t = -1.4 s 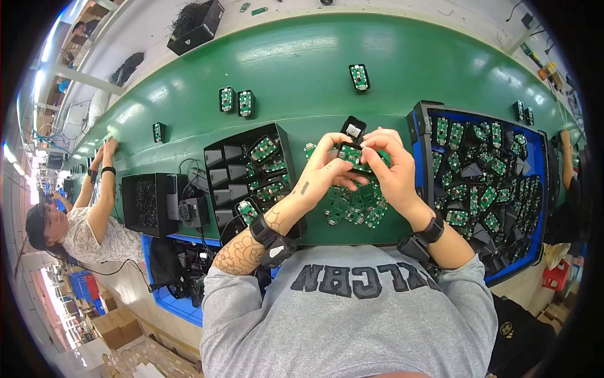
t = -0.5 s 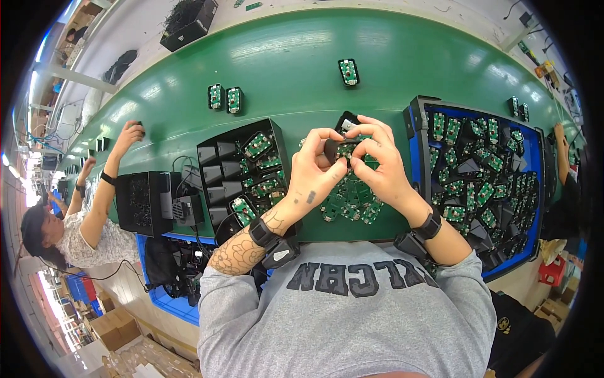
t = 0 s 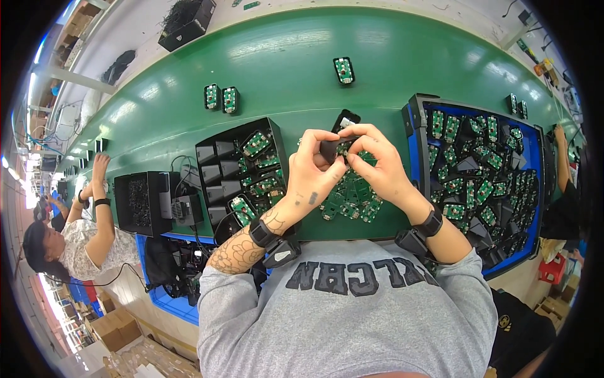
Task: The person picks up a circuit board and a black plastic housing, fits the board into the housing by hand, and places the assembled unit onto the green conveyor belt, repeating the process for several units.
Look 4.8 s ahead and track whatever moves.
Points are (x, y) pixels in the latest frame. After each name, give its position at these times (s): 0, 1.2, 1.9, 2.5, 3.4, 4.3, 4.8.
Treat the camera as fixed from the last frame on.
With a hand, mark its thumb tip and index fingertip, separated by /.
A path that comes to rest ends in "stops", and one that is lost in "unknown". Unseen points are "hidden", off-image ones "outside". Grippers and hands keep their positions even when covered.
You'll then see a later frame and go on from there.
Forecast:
black housing with green circuit board: (338, 149) (331, 171) (331, 148) (332, 134) (241, 99) stops
black housing with green circuit board: (512, 103) (512, 103) (512, 103) (512, 103) (498, 104) (350, 135) (347, 137)
left hand: (341, 158)/(332, 138) (319, 165)/(322, 165) (333, 153)/(328, 135) (314, 142)/(311, 120) (255, 79)/(250, 65) (344, 145)/(342, 127) (342, 148)/(337, 127)
right hand: (352, 159)/(357, 158) (337, 197)/(333, 186) (349, 157)/(351, 153) (455, 82)/(443, 70) (498, 84)/(503, 89) (371, 144)/(368, 124) (364, 141)/(358, 134)

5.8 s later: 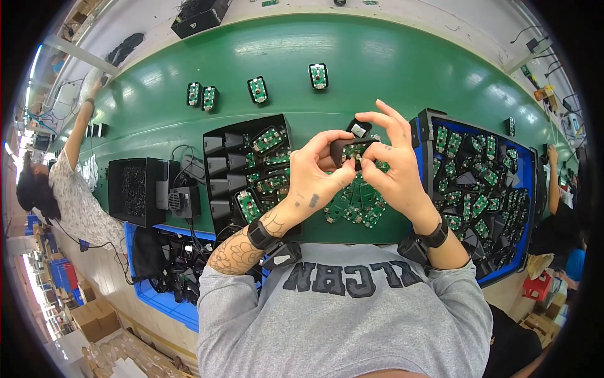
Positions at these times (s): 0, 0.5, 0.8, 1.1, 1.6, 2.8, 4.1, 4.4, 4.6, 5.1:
black housing with green circuit board: (352, 151) (353, 151) (353, 150) (352, 151) (355, 151) (363, 152) (366, 145) (371, 152) (371, 163) (330, 123)
left hand: (350, 163)/(348, 137) (352, 163)/(349, 136) (352, 161)/(348, 136) (352, 162)/(348, 136) (353, 162)/(351, 136) (360, 163)/(359, 135) (358, 151)/(358, 130) (365, 157)/(366, 139) (367, 170)/(369, 146) (300, 142)/(280, 101)
right hand: (367, 164)/(371, 166) (367, 163)/(369, 164) (366, 161)/(369, 162) (368, 162)/(370, 164) (368, 156)/(366, 153) (378, 162)/(382, 160) (376, 159)/(378, 154) (381, 162)/(383, 154) (381, 169)/(376, 143) (338, 127)/(323, 104)

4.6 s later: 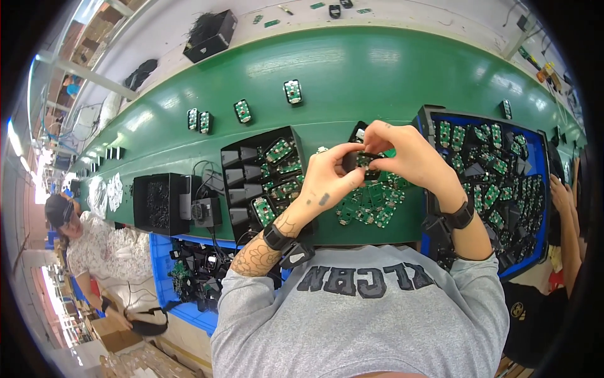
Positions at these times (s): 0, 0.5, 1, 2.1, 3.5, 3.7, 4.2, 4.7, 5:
black housing with green circuit board: (361, 163) (315, 134) (302, 98) (282, 91) stops
black housing with green circuit board: (278, 150) (278, 149) (278, 148) (334, 101) (319, 96) stops
black housing with green circuit board: hidden hidden hidden (271, 147) (291, 120) (348, 88) (361, 101) (365, 97) (357, 102)
black housing with green circuit board: hidden hidden hidden hidden (291, 139) (363, 96) (382, 101) (385, 103) (377, 101)
left hand: (361, 170)/(363, 147) (296, 149)/(277, 113) (280, 159)/(267, 127) (281, 160)/(276, 149) (280, 130)/(277, 129) (340, 93)/(336, 91) (364, 102)/(354, 101) (364, 102)/(356, 90) (350, 114)/(361, 87)
right hand: (374, 168)/(366, 144) (332, 133)/(317, 112) (307, 99)/(312, 84) (340, 95)/(343, 88) (352, 65)/(344, 72) (374, 51)/(364, 55) (384, 49)/(372, 50) (363, 75)/(363, 70) (368, 103)/(372, 88)

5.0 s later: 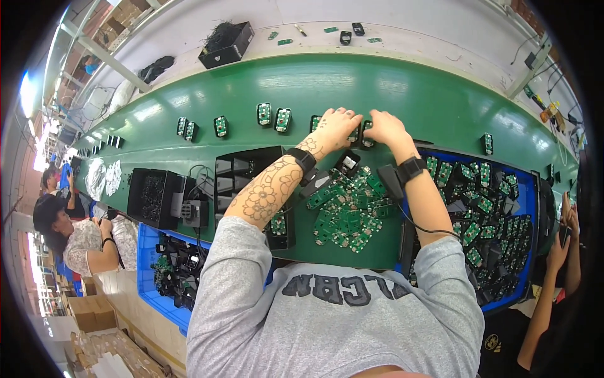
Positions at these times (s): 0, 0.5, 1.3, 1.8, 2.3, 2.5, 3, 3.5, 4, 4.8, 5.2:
black housing with green circuit board: (352, 132) (329, 124) stops
black housing with green circuit board: (368, 133) (346, 128) stops
black housing with green circuit board: (278, 223) (278, 223) (278, 223) (278, 215) (276, 162) (301, 123) (382, 132) (364, 127) stops
black housing with green circuit board: hidden hidden hidden hidden (266, 160) (293, 138) (334, 143) (339, 148) (353, 150) (393, 136) (387, 134)
left hand: (348, 143)/(362, 117) (274, 143)/(270, 142) (260, 193)/(250, 187) (280, 222)/(285, 196) (281, 171)/(278, 150) (307, 125)/(298, 114) (331, 149)/(336, 130) (339, 160)/(336, 134) (348, 166)/(333, 125) (287, 213)/(290, 187) (289, 216)/(292, 190)
right hand: (367, 134)/(373, 119) (365, 118)/(368, 109) (364, 109)/(363, 107) (363, 108)/(361, 107) (347, 108)/(339, 111) (318, 129)/(314, 122) (387, 126)/(386, 123) (363, 115)/(361, 113) (359, 151)/(351, 135) (400, 129)/(398, 124) (410, 118)/(404, 117)

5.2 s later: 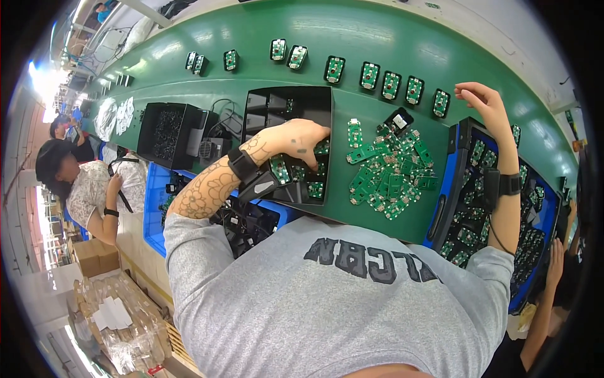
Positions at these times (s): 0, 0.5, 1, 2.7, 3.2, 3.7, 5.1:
black housing with green circuit board: (321, 147) (309, 119) (381, 87) (451, 104) stops
black housing with green circuit board: (319, 167) (313, 141) (411, 119) (491, 110) (478, 116) (472, 113) (472, 113)
left hand: (314, 170)/(321, 141) (309, 139)/(316, 113) (404, 113)/(388, 84) (399, 134)/(397, 105) (397, 152)/(402, 128) (299, 116)/(297, 106) (279, 107)/(272, 93)
right hand: (465, 92)/(457, 88) (471, 109)/(461, 101) (410, 116)/(402, 85) (481, 103)/(481, 99) (468, 115)/(470, 111) (514, 122)/(518, 109) (519, 106)/(515, 101)

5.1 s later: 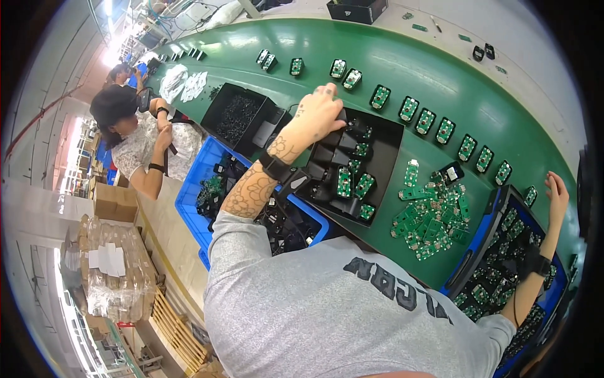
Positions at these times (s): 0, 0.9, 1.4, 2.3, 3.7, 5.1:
black housing with green circuit board: (338, 121) (541, 188) (538, 206) hidden (525, 189) (525, 189)
black housing with green circuit board: hidden hidden hidden (377, 119) (535, 206) (535, 206)
left hand: (339, 122)/(335, 107) (372, 138)/(373, 123) (334, 146)/(335, 125) (381, 127)/(368, 118) (414, 210)/(422, 196) (447, 178)/(463, 144)
right hand: (553, 179)/(551, 174) (542, 184)/(546, 176) (538, 206)/(540, 200) (491, 167)/(494, 138) (443, 186)/(452, 163) (465, 170)/(467, 162)

